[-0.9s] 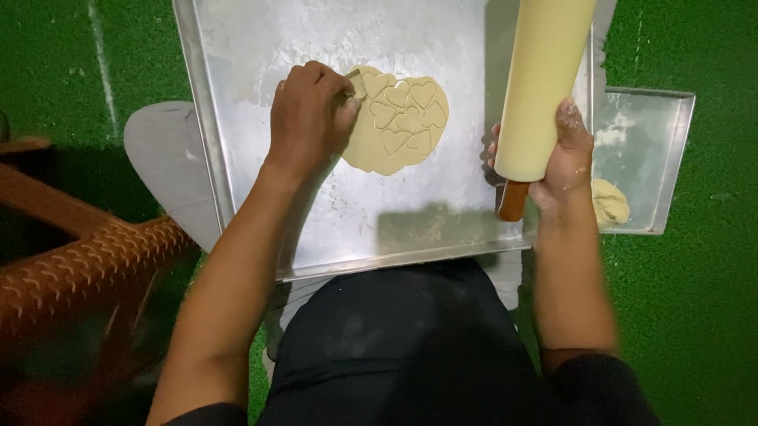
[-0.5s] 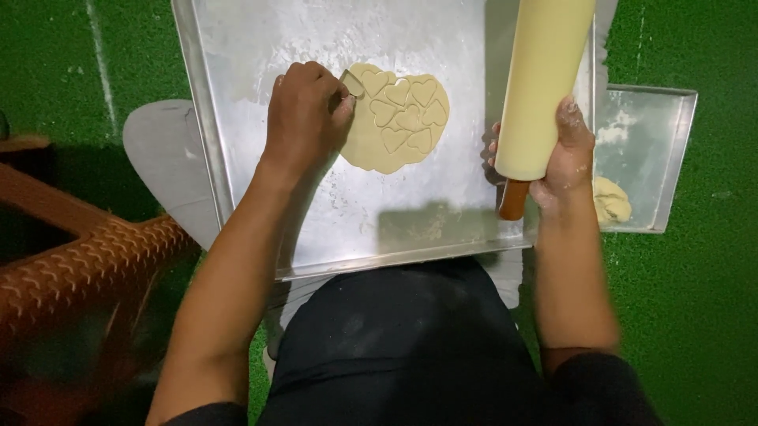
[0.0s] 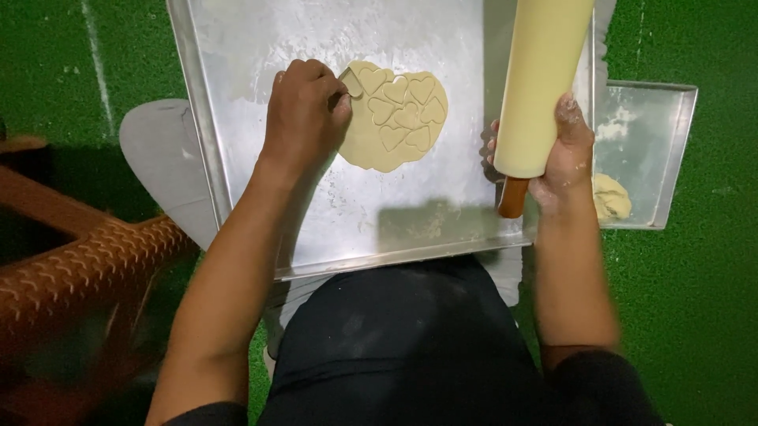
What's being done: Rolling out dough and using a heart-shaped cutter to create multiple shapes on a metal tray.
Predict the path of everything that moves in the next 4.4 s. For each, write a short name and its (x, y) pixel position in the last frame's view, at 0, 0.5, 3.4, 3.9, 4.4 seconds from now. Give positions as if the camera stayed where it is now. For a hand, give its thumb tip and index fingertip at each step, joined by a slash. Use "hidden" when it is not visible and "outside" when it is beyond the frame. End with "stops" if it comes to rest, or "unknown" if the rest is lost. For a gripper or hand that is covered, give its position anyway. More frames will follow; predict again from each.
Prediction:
pale yellow rolling pin with wooden handles: (545, 63) (544, 62) (326, 69) (331, 69) (331, 63)
left hand: (342, 99)/(344, 101) (338, 98)/(344, 100) (241, 32)/(246, 38) (243, 31)/(248, 27) (240, 27)/(243, 7)
right hand: (565, 96)/(519, 97) (565, 95)/(520, 96) (391, 109)/(422, 64) (392, 105)/(422, 62) (393, 102)/(422, 59)

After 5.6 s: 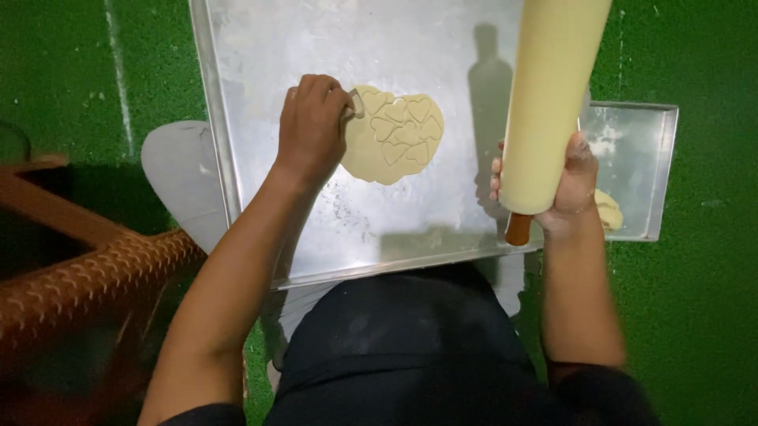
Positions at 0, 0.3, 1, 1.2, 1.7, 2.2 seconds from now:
pale yellow rolling pin with wooden handles: (553, 77) (549, 82) (538, 84) stops
small metal heart-shaped cutter: (353, 103) (324, 69) (357, 134) (357, 135) (361, 127) (363, 127)
left hand: (346, 107)/(350, 108) (310, 79)/(323, 79) (349, 131)/(350, 121) (358, 144)/(348, 122) (362, 137)/(352, 113) (365, 135)/(357, 114)
right hand: (581, 140)/(521, 126) (577, 141)/(507, 145) (569, 140)/(512, 136) (567, 140)/(511, 136) (567, 139)/(508, 133) (562, 138)/(506, 131)

